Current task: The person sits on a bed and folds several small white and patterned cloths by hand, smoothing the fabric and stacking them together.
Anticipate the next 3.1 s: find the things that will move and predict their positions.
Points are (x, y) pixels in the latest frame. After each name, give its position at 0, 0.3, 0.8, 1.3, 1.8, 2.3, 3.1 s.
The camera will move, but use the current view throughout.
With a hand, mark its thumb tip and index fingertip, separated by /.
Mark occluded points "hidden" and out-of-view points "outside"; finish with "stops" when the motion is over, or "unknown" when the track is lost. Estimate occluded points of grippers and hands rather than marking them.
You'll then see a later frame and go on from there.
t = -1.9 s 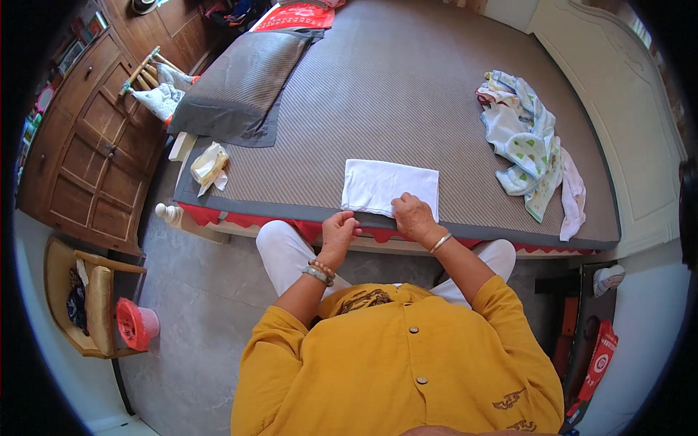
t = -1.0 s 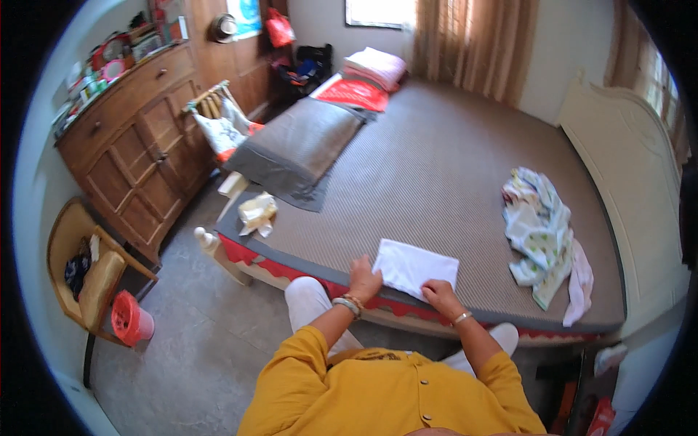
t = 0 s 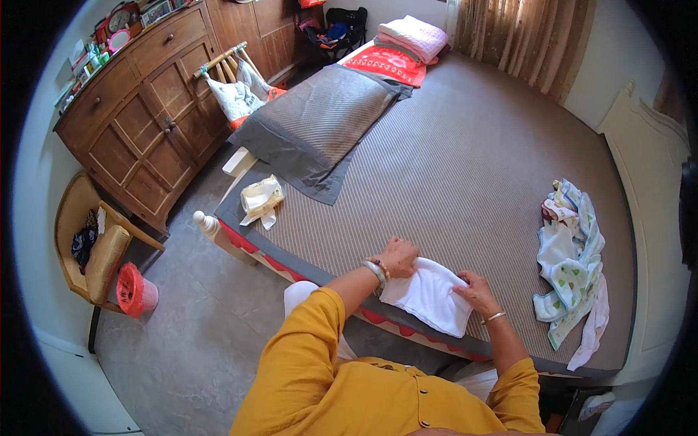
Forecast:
plain white cloth: (429, 295) (436, 271) (398, 222) (400, 219) (387, 187) (393, 176) (393, 176)
left hand: (412, 264)/(417, 255) (410, 238)/(411, 235) (391, 262)/(392, 256) (419, 243)/(429, 218) (396, 183)/(404, 167) (418, 217)/(425, 203) (440, 246)/(446, 229)
right hand: (455, 288)/(459, 277) (471, 263)/(474, 260) (476, 275)/(481, 259) (469, 281)/(476, 263) (469, 283)/(476, 266) (469, 283)/(476, 266) (549, 220)/(552, 213)

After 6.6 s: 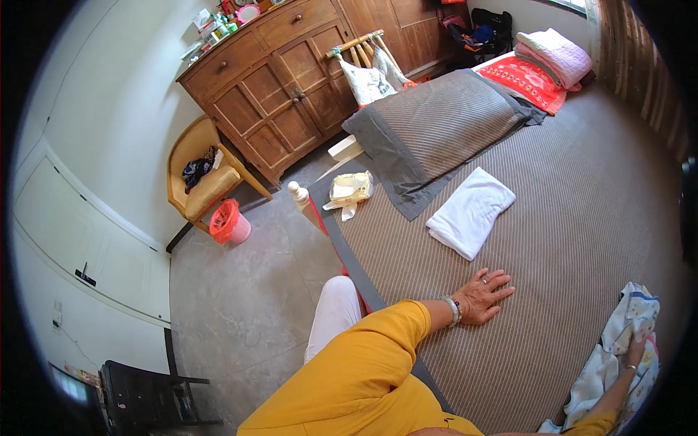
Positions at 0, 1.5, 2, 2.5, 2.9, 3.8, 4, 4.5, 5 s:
yellow-trimmed patterned cloth: hidden (625, 303) (642, 306) (663, 311) (642, 300) (650, 305) (634, 268) (502, 309) (488, 314)
right hand: (640, 331)/(647, 325) (635, 305)/(638, 305) unknown

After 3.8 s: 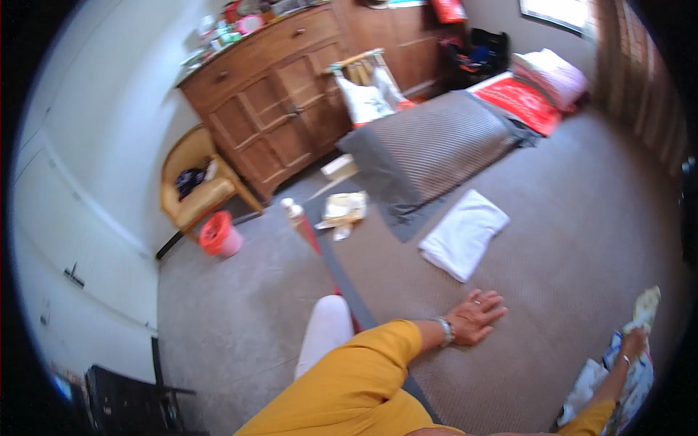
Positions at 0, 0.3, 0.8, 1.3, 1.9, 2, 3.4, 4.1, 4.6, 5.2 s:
yellow-trimmed patterned cloth: (645, 311) (626, 277) (491, 326) (473, 333) (454, 332) (456, 333) (496, 384) (567, 338) (486, 359) (486, 359)
left hand: (487, 326)/(501, 305) (486, 322)/(499, 299) (491, 335)/(504, 316) (448, 376)/(463, 356) (420, 373)/(435, 359) (417, 369)/(433, 356) (422, 357)/(430, 358) (482, 261)/(493, 241) (460, 325)/(473, 308) (463, 354)/(482, 334)
right hand: (636, 328)/(640, 323) (615, 299)/(618, 286) (478, 389)/(476, 382) (435, 379)/(434, 377) (436, 382)/(440, 373) (438, 381)/(443, 370) (518, 435)/(522, 428) (584, 422)/(583, 411) (567, 431)/(561, 429) (626, 352)/(638, 340)

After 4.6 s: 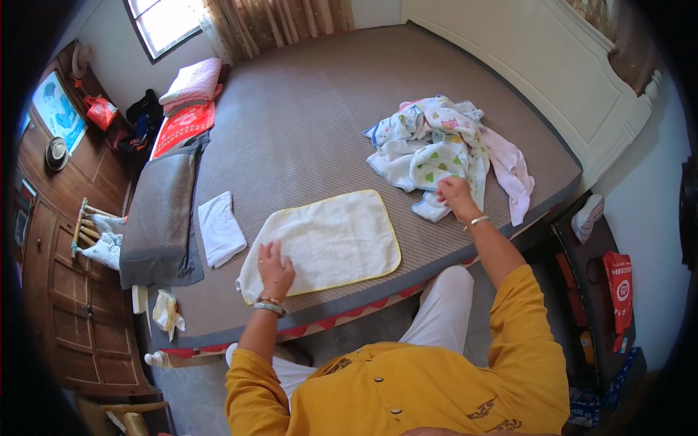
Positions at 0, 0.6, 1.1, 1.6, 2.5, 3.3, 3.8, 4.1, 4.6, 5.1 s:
red-trimmed patterned cloth: (438, 114) (412, 92) (395, 96) (395, 96) (404, 81) (413, 94) stops
blue-trimmed cloth with green tree print: (428, 167) (428, 167) (430, 157) (426, 174) (425, 175) (452, 174) (458, 173) (455, 189) (461, 193) (461, 193)
left hand: (287, 258)/(278, 242) (315, 264)/(306, 243) (303, 271)/(295, 249) stops
right hand: (438, 184)/(435, 191) (398, 122)/(399, 109) (435, 119)/(436, 108) (461, 118)/(461, 121) (432, 63)/(431, 65) (447, 185)/(447, 174) (456, 190)/(456, 179) (456, 208)/(451, 193) (415, 258)/(407, 240) (400, 255)/(394, 250)

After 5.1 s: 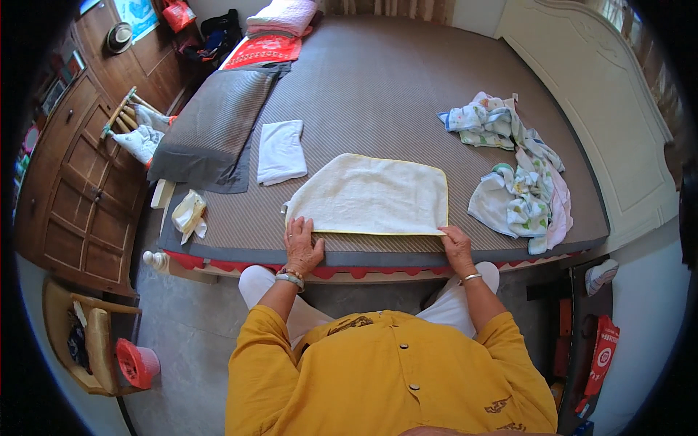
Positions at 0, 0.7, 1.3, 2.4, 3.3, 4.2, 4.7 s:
yellow-trimmed patterned cloth: (371, 198) (402, 215) (397, 138) (380, 206) (380, 206) (391, 214) (390, 220)
left hand: (320, 241)/(311, 220) (331, 230)/(330, 230) (304, 143)/(305, 137) (300, 185)/(296, 173) (282, 207)/(280, 198) (307, 246)/(307, 246) (360, 247)/(359, 239)
right hand: (445, 235)/(441, 229) (495, 227)/(487, 224) (498, 158)/(495, 151) (449, 228)/(453, 217) (446, 226)/(451, 214) (467, 241)/(465, 235) (420, 230)/(419, 227)

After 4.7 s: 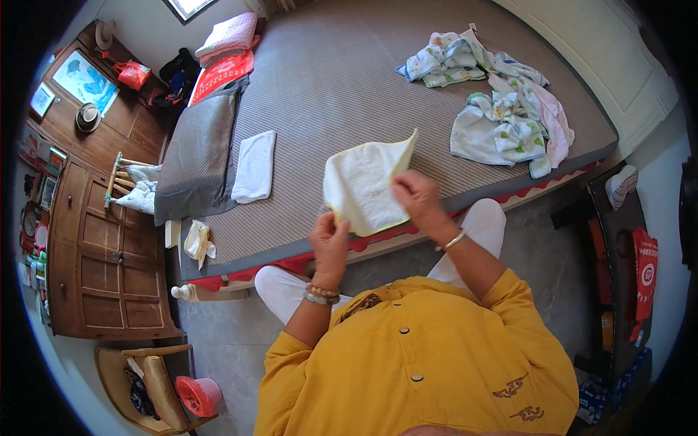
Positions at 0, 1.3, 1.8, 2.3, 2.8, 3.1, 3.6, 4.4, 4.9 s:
yellow-trimmed patterned cloth: (365, 185) (380, 192) (385, 198) (393, 208) (394, 211) (395, 211) (393, 209) (357, 187) (361, 186)
left hand: (346, 221)/(343, 213) (375, 230)/(368, 219) (338, 210)/(342, 204) (400, 176)/(407, 172) (406, 182)/(409, 180) (408, 183)/(412, 178) (361, 164)/(366, 161) (283, 163)/(287, 161) (320, 226)/(323, 222)
right hand: (396, 186)/(395, 184) (404, 232)/(403, 225) (427, 233)/(428, 229) (421, 246)/(421, 240) (421, 243)/(420, 237) (421, 243)/(421, 237) (434, 232)/(433, 230) (408, 122)/(406, 119) (424, 200)/(421, 197)

